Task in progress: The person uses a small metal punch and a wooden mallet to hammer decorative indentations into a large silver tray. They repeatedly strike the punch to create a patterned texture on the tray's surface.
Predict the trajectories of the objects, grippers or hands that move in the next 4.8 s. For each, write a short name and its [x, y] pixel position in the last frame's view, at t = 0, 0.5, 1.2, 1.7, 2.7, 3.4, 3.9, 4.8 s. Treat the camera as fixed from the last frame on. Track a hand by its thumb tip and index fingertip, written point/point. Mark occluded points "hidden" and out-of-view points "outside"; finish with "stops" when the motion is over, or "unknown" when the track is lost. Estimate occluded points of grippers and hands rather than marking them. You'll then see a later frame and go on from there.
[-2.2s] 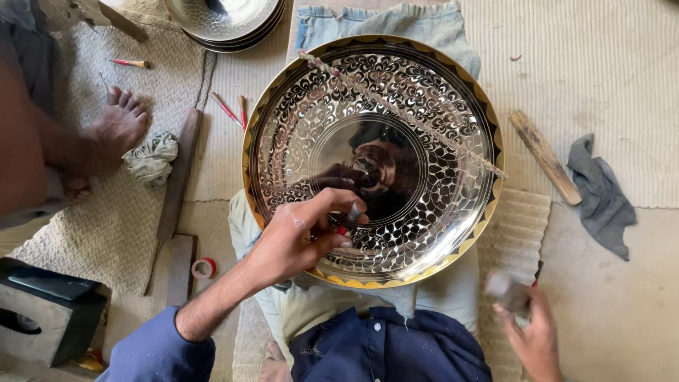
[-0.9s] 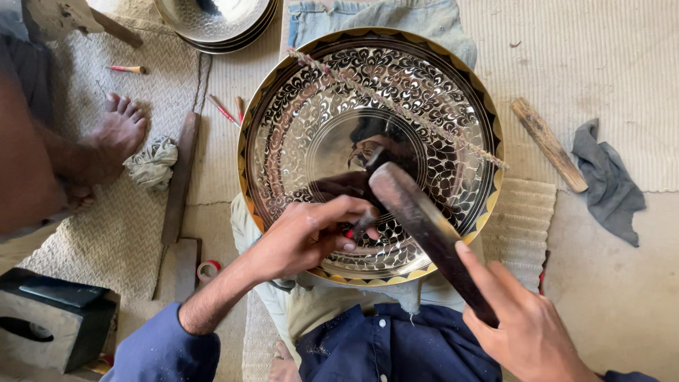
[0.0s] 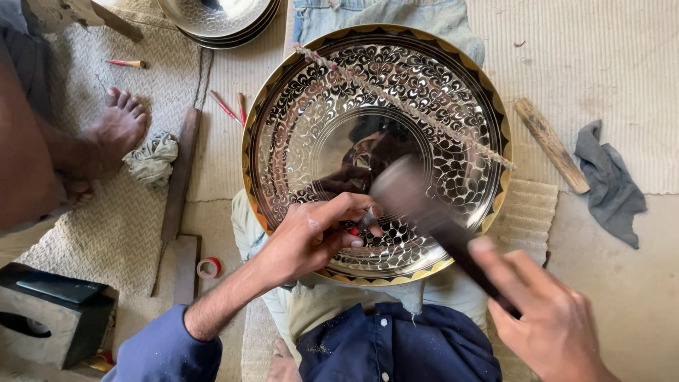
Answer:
small metal punch with red band: [363, 222] [365, 223] [368, 224] [343, 204] [354, 212] stops
dark wooden mallet: [446, 233] [458, 240] [457, 237] [500, 229] [460, 192] [476, 190] [447, 188] [463, 216]
left hand: [355, 240]/[373, 205] [348, 237]/[375, 206] [355, 240]/[378, 210] [352, 226]/[343, 188] [350, 229]/[356, 196] [350, 223]/[349, 190] [348, 219]/[357, 191] [350, 221]/[358, 187]
right hand: [488, 296]/[506, 228] [487, 301]/[498, 237] [491, 301]/[507, 233] [485, 286]/[535, 231] [508, 248]/[498, 175] [514, 238]/[526, 173] [500, 241]/[469, 178] [514, 241]/[468, 185]

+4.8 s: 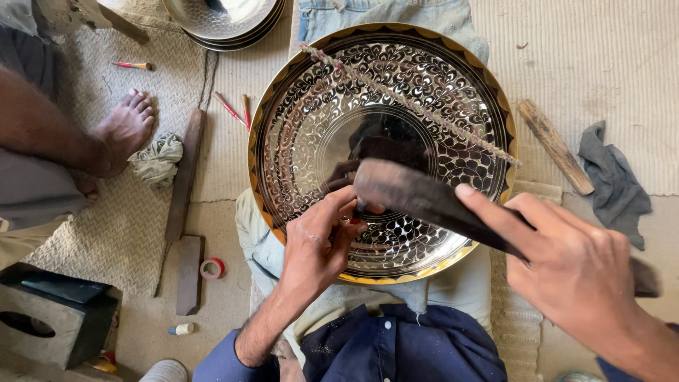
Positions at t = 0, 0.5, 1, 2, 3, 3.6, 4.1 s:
small metal punch with red band: [358, 210] [362, 206] [342, 193] [375, 214] [378, 206] [383, 207] [384, 211]
dark wooden mallet: [467, 215] [466, 186] [486, 217] [459, 230] [485, 198] [494, 200] [474, 213]
left hand: [353, 221]/[362, 187] [349, 222]/[364, 187] [353, 212]/[344, 180] [371, 223]/[391, 193] [369, 219]/[388, 187] [372, 221]/[391, 189] [377, 225]/[392, 194]
right hand: [518, 240]/[472, 185] [511, 236]/[482, 171] [498, 252]/[526, 209] [489, 268]/[495, 217] [500, 247]/[510, 186] [511, 254]/[509, 195] [507, 255]/[512, 195]

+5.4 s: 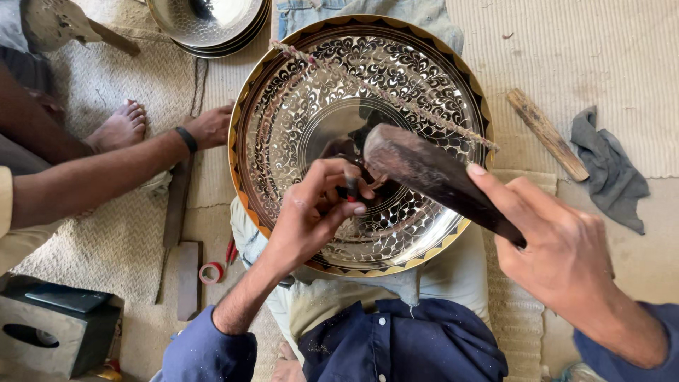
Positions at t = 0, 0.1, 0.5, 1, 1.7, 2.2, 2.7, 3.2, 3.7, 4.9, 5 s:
small metal punch with red band: [351, 186] [360, 193] [361, 195] [361, 195] [365, 198] [367, 197] [351, 176] [393, 194] [393, 199] stops
dark wooden mallet: [451, 186] [462, 189] [455, 191] [457, 173] [457, 198] [456, 183] [513, 212] [558, 212] [471, 195] [463, 188] [487, 174]
left hand: [358, 205]/[354, 171] [363, 210]/[363, 179] [363, 209]/[367, 180] [358, 206]/[370, 180] [362, 211]/[370, 182] [362, 212]/[373, 180] [359, 197]/[354, 165] [388, 212]/[396, 178] [392, 215]/[399, 183] stops
right hand: [505, 223]/[476, 166] [514, 219]/[484, 168] [501, 218]/[486, 164] [494, 222]/[486, 154] [509, 231]/[493, 162] [511, 227]/[477, 168] [481, 242]/[514, 208] [494, 250]/[523, 240] [511, 240]/[512, 196] [516, 227]/[496, 167] [510, 228]/[528, 154]

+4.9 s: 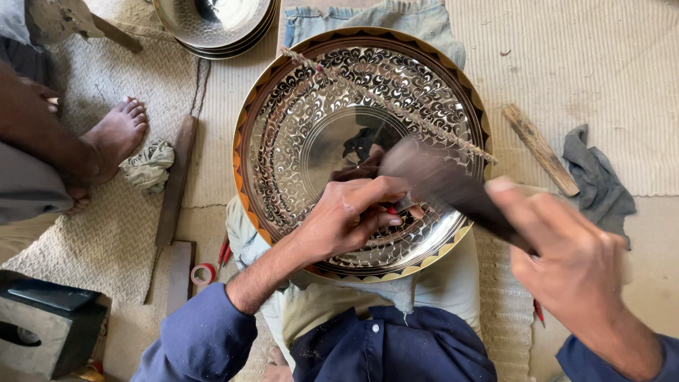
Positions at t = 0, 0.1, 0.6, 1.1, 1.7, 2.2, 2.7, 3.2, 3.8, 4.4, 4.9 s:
small metal punch with red band: [401, 205] [403, 204] [400, 207] [397, 200] [394, 202] [393, 206] [395, 205] [395, 209] [389, 206] [369, 196] [378, 205]
dark wooden mallet: [467, 198] [492, 185] [474, 206] [469, 199] [609, 177] [469, 208] [501, 177] [474, 208] [469, 205] [466, 190] [469, 195]
left hand: [394, 219]/[408, 190] [394, 219]/[407, 190] [393, 220]/[409, 190] [394, 212]/[404, 183] [387, 216]/[398, 185] [388, 221]/[397, 193] [392, 222]/[400, 193] [390, 225]/[401, 202] [389, 221]/[400, 198] [380, 209]/[386, 185] [376, 220]/[380, 189]
right hand: [517, 239]/[501, 180] [512, 240]/[534, 169] [529, 240]/[499, 184] [530, 239]/[495, 184] [510, 228]/[550, 204] [519, 230]/[488, 182] [505, 238]/[536, 169] [523, 234]/[495, 183] [522, 242]/[508, 189] [513, 232]/[506, 174] [519, 230]/[504, 181]

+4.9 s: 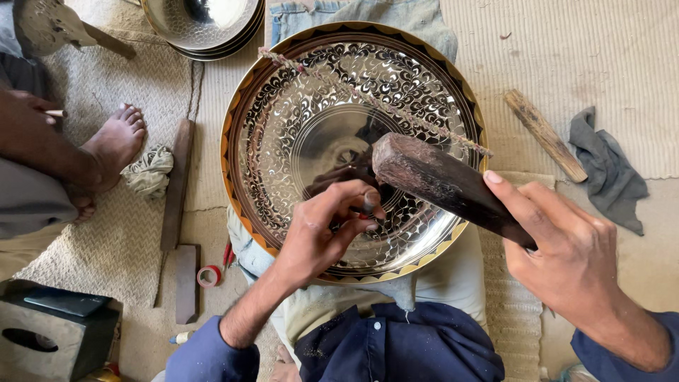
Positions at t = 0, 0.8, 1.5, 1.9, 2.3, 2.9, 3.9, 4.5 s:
small metal punch with red band: [368, 206] [372, 207] [369, 213] [369, 215] [372, 212] [364, 206] [352, 218] [355, 224]
dark wooden mallet: [462, 191] [444, 189] [445, 200] [452, 203] [457, 196] [502, 166] [458, 209] [454, 212]
left hand: [368, 221]/[368, 190] [370, 223]/[377, 195] [368, 226]/[377, 200] [364, 227]/[376, 202] [366, 227]/[376, 206] [367, 221]/[372, 189] [360, 229]/[354, 194] [358, 231]/[358, 196]
right hand: [515, 224]/[495, 175] [498, 228]/[480, 173] [501, 231]/[479, 179] [507, 228]/[479, 183] [512, 231]/[485, 173] [503, 223]/[541, 153] [509, 232]/[469, 180] [504, 234]/[453, 190]

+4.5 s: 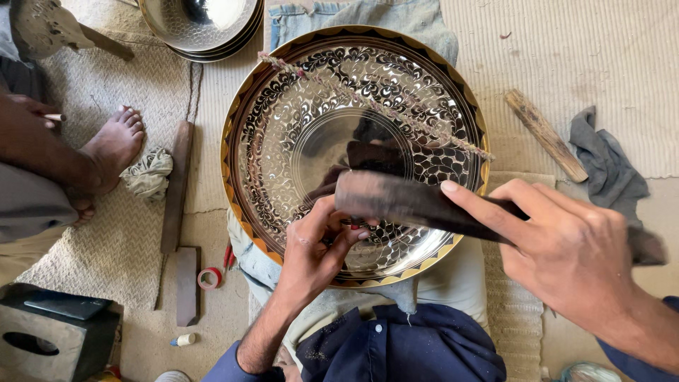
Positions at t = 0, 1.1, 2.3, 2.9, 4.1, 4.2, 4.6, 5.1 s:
small metal punch with red band: [355, 223] [360, 214] [353, 213] [336, 216] [359, 225] [360, 225] [360, 225] [362, 232]
dark wooden mallet: [456, 210] [454, 190] [450, 188] [535, 249] [457, 186] [485, 157] [450, 195] [466, 224]
left hand: [358, 230]/[358, 194] [355, 230]/[363, 196] [358, 228]/[359, 199] [356, 236]/[336, 204] [366, 247]/[363, 209] stops
right hand: [506, 232]/[455, 188] [501, 228]/[487, 157] [520, 218]/[477, 165] [472, 261]/[497, 247] [495, 241]/[496, 166] [491, 237]/[498, 155] [510, 248]/[465, 175] [528, 249]/[468, 190]

